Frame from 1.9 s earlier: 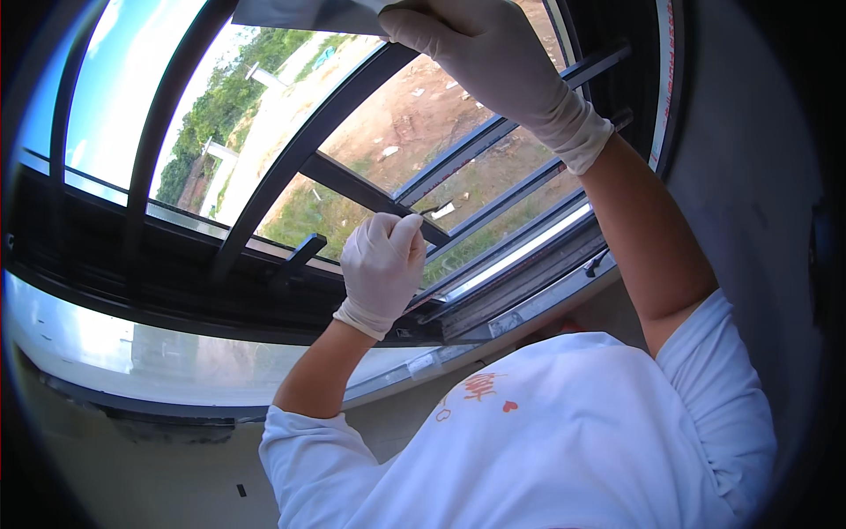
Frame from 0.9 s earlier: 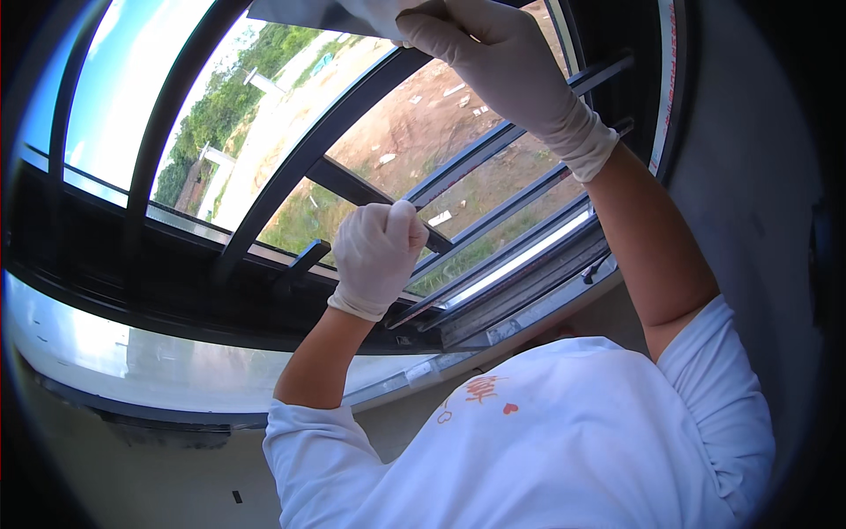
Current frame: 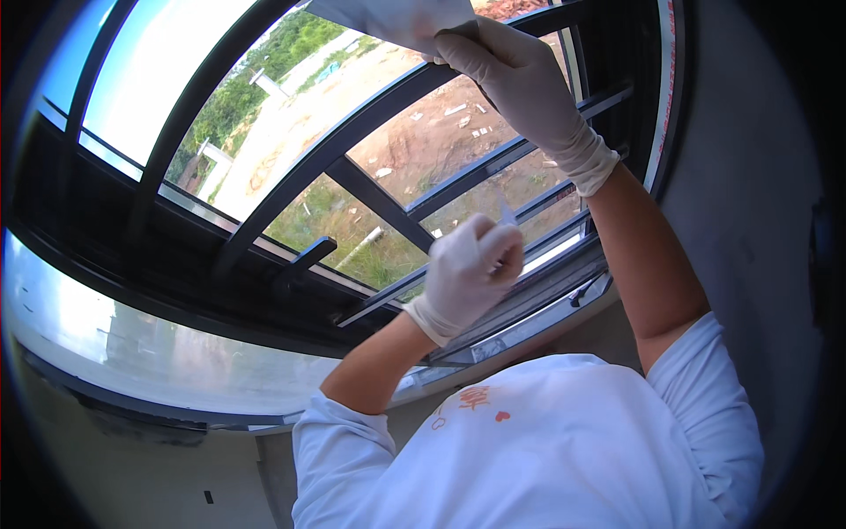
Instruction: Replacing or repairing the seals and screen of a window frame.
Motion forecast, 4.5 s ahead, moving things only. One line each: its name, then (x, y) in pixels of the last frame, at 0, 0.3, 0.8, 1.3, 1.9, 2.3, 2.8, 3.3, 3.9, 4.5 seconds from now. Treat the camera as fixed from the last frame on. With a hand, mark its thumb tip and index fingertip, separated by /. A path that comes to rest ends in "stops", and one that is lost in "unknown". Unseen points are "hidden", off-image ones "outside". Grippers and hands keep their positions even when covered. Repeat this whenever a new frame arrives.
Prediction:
putty knife with black and yellow handle: (416, 24) (478, 10) (630, 199) (632, 299) (561, 293) (517, 291) (400, 295) (376, 297) stops
thin dark strip of protective tape: (505, 218) (598, 263) (614, 275) (595, 324) (551, 335) (460, 325) (402, 323) (384, 325) stops
left hand: (511, 243)/(516, 242) (590, 316)/(592, 313) (609, 322)/(611, 319) (580, 304)/(585, 302) (553, 313)/(559, 310) (445, 316)/(447, 310) (377, 317)/(384, 306) (357, 316)/(372, 314) (364, 311)/(375, 308) (364, 311)/(374, 305)
right hand: (440, 54)/(438, 50) (489, 48)/(480, 38) (615, 226)/(624, 225) (614, 323)/(620, 323) (560, 325)/(559, 324) (523, 313)/(524, 311) (421, 305)/(420, 298) (392, 297)/(401, 291) (386, 298)/(396, 292) (386, 292)/(396, 285)

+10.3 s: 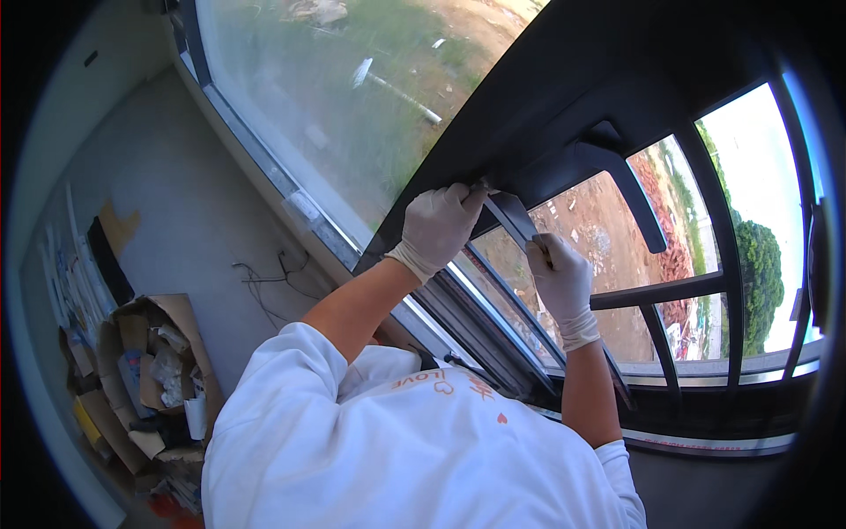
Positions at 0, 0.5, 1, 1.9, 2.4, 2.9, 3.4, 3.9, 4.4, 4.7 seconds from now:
putty knife with black and yellow handle: (520, 221) (567, 224) (572, 224) (563, 224) (557, 218) (554, 218) (554, 220) (556, 223) (499, 231) (503, 297)
thin dark strip of protective tape: hidden hidden hidden (467, 216) (461, 203) (456, 206) (455, 208) (467, 233) (464, 238) (483, 288)
left hand: (473, 200)/(478, 188) (467, 192)/(461, 196) (467, 194)/(467, 196) (453, 180)/(452, 185) (445, 167)/(445, 175) (439, 172)/(440, 181) (444, 177)/(442, 183) (453, 189)/(456, 193) (466, 203)/(471, 205) (495, 262)/(497, 269)
right hand: (533, 248)/(536, 247) (555, 247)/(546, 249) (558, 245)/(547, 247) (550, 242)/(540, 245) (547, 240)/(539, 234) (544, 239)/(537, 231) (544, 242)/(537, 235) (543, 248)/(538, 246) (505, 263)/(507, 261) (497, 304)/(509, 288)

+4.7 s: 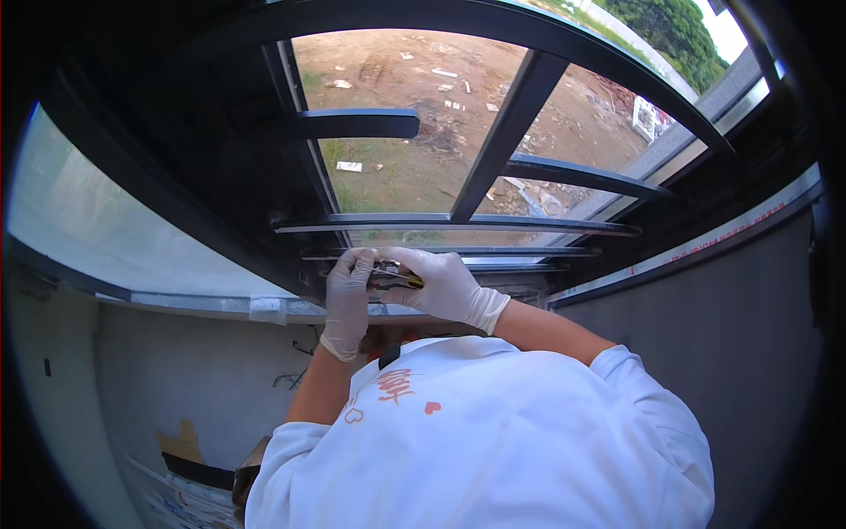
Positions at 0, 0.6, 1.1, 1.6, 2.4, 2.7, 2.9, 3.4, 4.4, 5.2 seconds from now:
putty knife with black and yellow handle: (394, 275) (485, 278) (621, 293) (765, 360) hidden hidden hidden hidden hidden hidden
thin dark strip of protective tape: (378, 279) (468, 285) (523, 300) hidden hidden hidden hidden hidden hidden hidden
left hand: (367, 252)/(376, 253) (460, 285)/(462, 280) (533, 272)/(538, 286) (668, 283)/(642, 276) (503, 328)/(501, 332) (515, 310)/(515, 306) (527, 307)/(525, 298) (532, 307)/(529, 304) stops
right hand: (394, 285)/(392, 264) (477, 298)/(487, 281) (605, 313)/(610, 305) (739, 380)/(746, 370) unknown

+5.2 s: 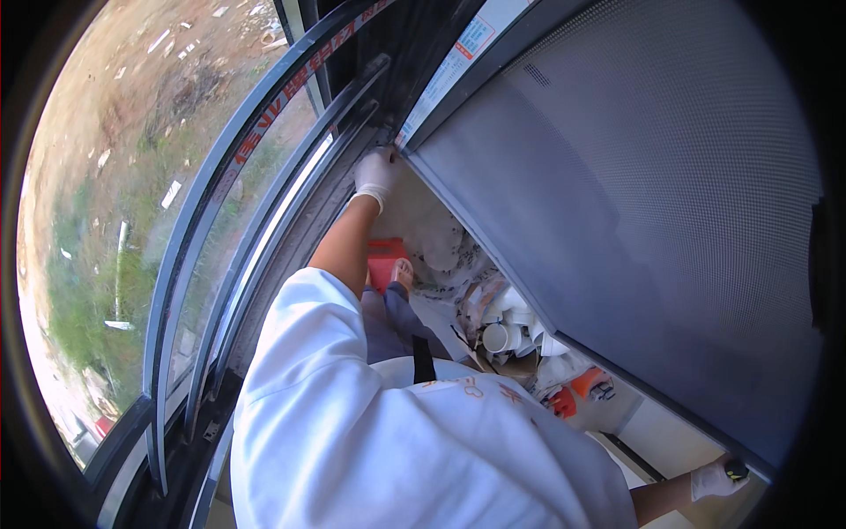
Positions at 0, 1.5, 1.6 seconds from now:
putty knife with black and yellow handle: (736, 469) (738, 448) (739, 447)
left hand: (399, 158)/(396, 157) (330, 341)/(322, 342) (319, 339)/(312, 341)

